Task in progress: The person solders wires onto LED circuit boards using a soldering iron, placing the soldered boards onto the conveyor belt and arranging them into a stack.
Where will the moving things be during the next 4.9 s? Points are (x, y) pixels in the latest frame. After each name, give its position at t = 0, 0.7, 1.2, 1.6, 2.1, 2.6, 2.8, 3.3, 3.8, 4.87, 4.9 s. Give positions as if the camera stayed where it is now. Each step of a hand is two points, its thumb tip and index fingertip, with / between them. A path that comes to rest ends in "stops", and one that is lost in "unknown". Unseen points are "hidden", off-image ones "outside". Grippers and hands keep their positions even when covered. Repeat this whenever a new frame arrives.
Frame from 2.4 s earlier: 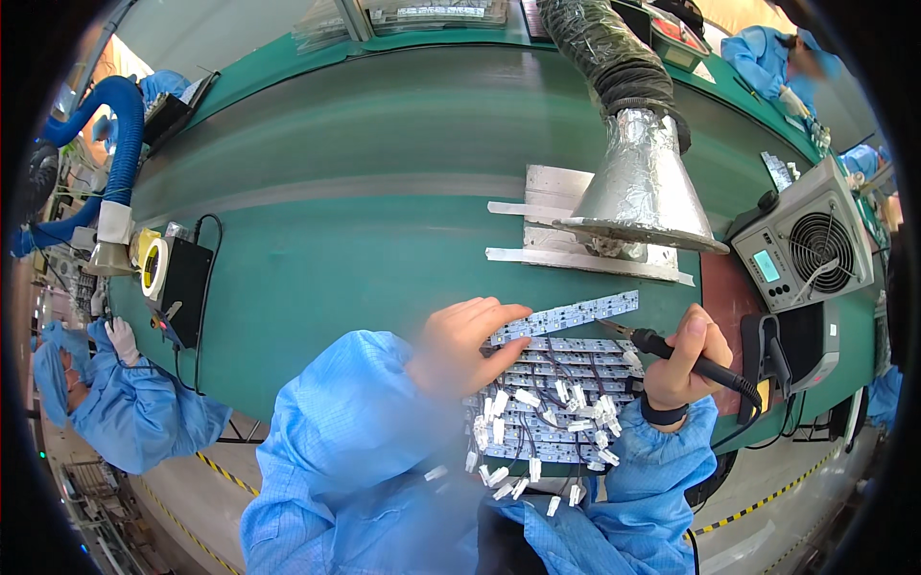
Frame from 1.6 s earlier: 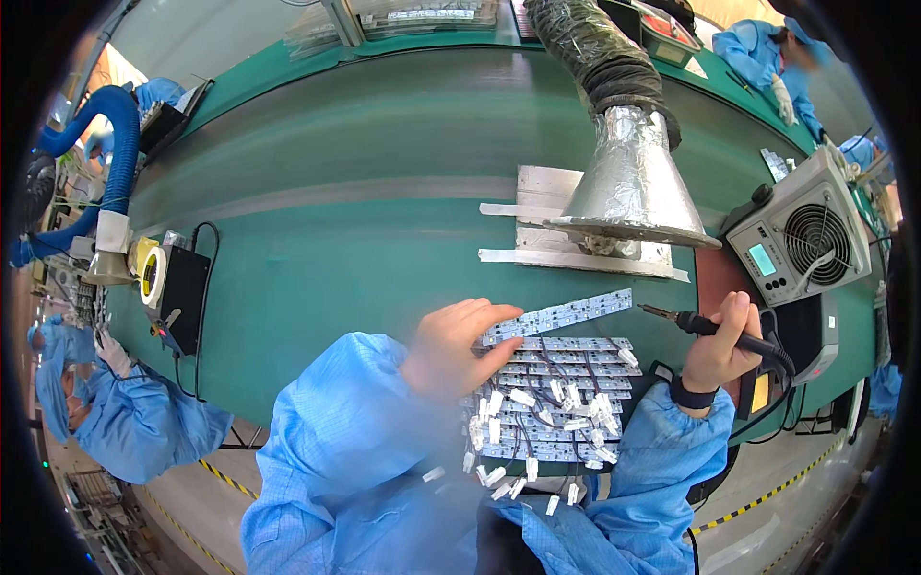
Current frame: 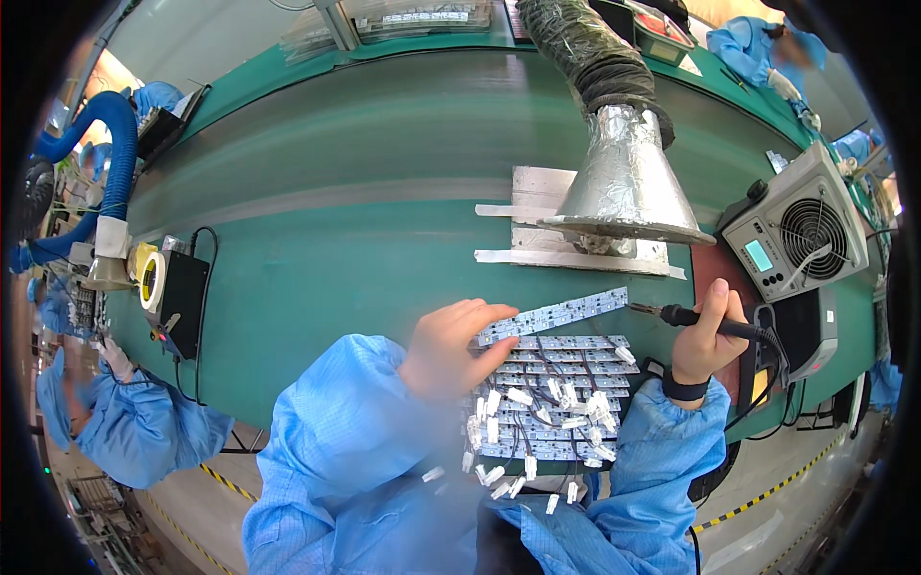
black soldering iron: hidden (708, 315) (709, 313) (709, 312) (709, 312) (702, 313) (702, 315) (702, 317) (703, 319) (622, 387) (622, 387)
white LED circuit board with wires: hidden (551, 314) (511, 299) (413, 224) stops
white LED circuit board with wires: (551, 342) (551, 342) (551, 342) (551, 342) (551, 342) (551, 342) (550, 344) (547, 339) (541, 314) stops

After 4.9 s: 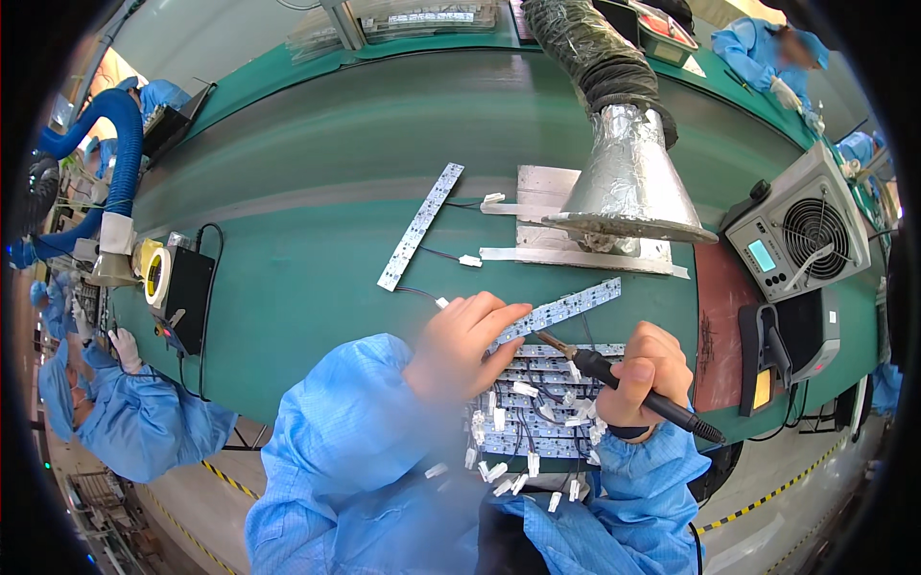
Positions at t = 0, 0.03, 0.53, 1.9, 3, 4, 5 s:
black soldering iron: (625, 382) (624, 382) (624, 383) (661, 347) (658, 346) (690, 317) (689, 314)
right hand: (633, 353)/(631, 370) (632, 353)/(631, 370) (635, 357)/(630, 373) (682, 312)/(669, 344) (676, 308)/(664, 342) (714, 280)/(692, 310) (712, 274)/(692, 308)

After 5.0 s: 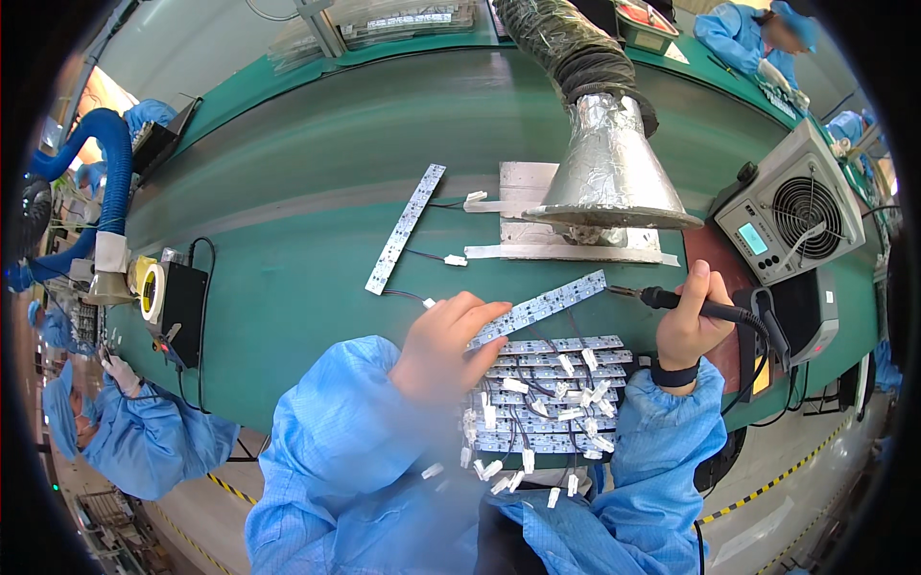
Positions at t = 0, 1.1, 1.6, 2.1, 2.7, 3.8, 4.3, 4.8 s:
white LED circuit board with wires: (535, 308) (536, 306) (535, 306) (536, 306) (536, 305) (535, 305) (533, 305) (478, 298)
left hand: (496, 342)/(503, 308) (496, 339)/(500, 306) (497, 339)/(497, 305) (497, 339)/(497, 305) (497, 339)/(496, 305) (496, 338)/(496, 305) (495, 338)/(496, 306) (422, 322)/(432, 288)

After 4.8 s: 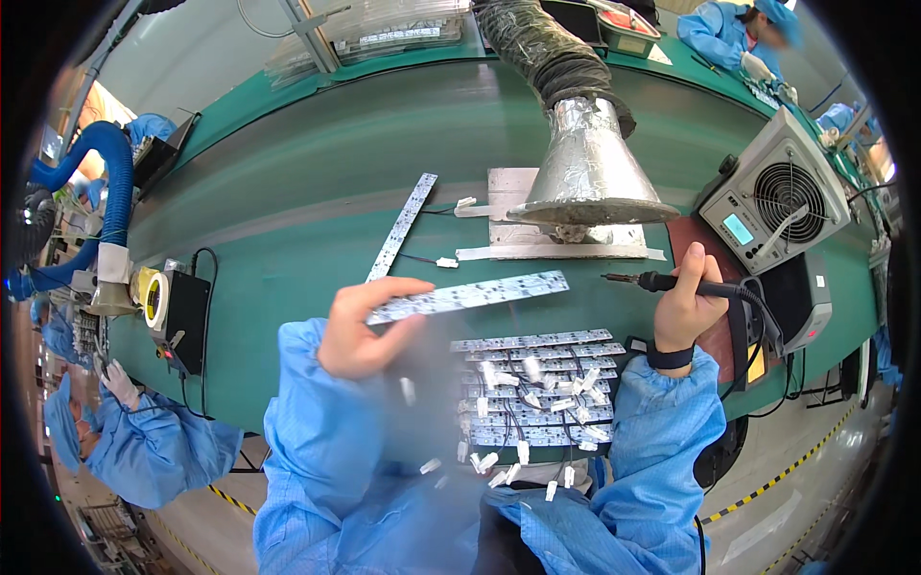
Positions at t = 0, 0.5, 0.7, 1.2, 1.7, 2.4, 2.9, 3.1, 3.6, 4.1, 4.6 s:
white LED circuit board with wires: (468, 295) (386, 220) (395, 222) (399, 233) (384, 240) (384, 250) stops
white LED circuit board with wires: (531, 339) (531, 339) (531, 339) (531, 339) (531, 339) (531, 339) (530, 342) (529, 340) (536, 330) (536, 321) (506, 283)
left hand: (415, 319)/(424, 288) (369, 252)/(362, 234) (386, 265)/(376, 245) (396, 281)/(384, 251) (385, 276)/(373, 247) (482, 353)/(489, 332) (484, 359)/(488, 340) (484, 357)/(484, 343) (476, 346)/(477, 340) (464, 338)/(471, 335) (467, 318)/(466, 303)

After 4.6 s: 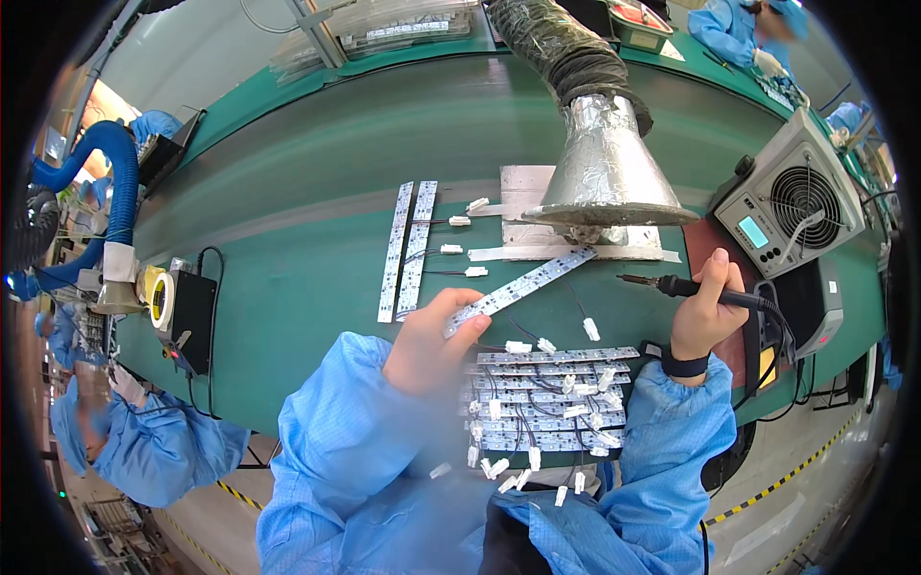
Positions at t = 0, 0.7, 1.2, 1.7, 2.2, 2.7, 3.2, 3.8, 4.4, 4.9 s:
black soldering iron: (694, 289) (671, 328) (610, 362) (605, 361) (604, 360) (605, 360) (606, 360) (647, 322) stops
left hand: (480, 321)/(479, 305) (493, 331)/(494, 294) stops
right hand: (720, 251)/(699, 284) (692, 294)/(672, 321) (606, 332)/(619, 352) (606, 334)/(607, 349) (604, 332)/(605, 348) (601, 332)/(609, 350) (600, 331)/(616, 354) (658, 284)/(647, 314) stops

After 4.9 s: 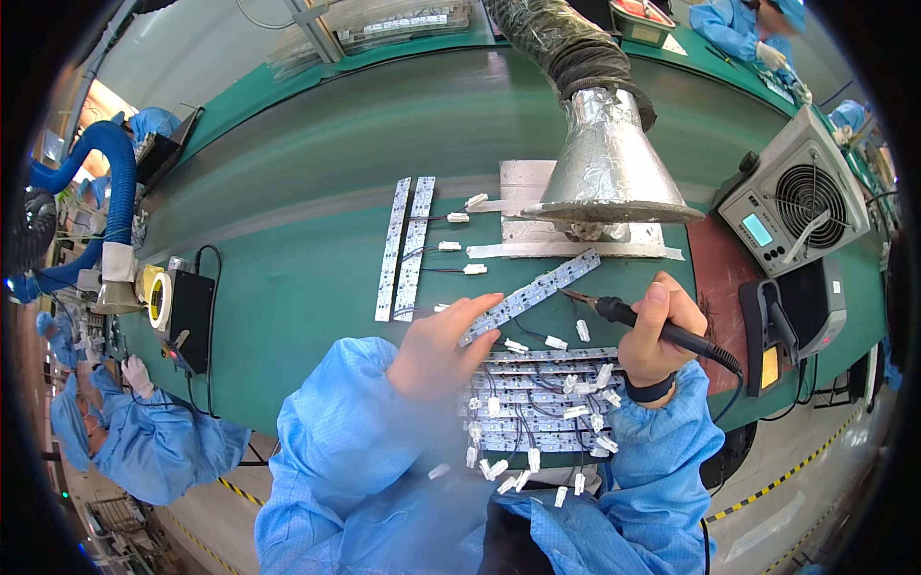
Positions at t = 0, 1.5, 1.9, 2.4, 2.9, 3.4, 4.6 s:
black soldering iron: (646, 323) hidden (668, 293) (676, 293) (684, 292) (696, 287) (690, 287)
white LED circuit board with wires: (530, 295) (526, 293) (525, 295) (525, 294) (527, 293) (469, 282) (380, 233)
left hand: (492, 335)/(496, 298) (480, 337)/(487, 299) (480, 337)/(486, 301) (478, 339)/(485, 301) (478, 338)/(482, 301) (433, 317)/(436, 283) (373, 278)/(367, 259)

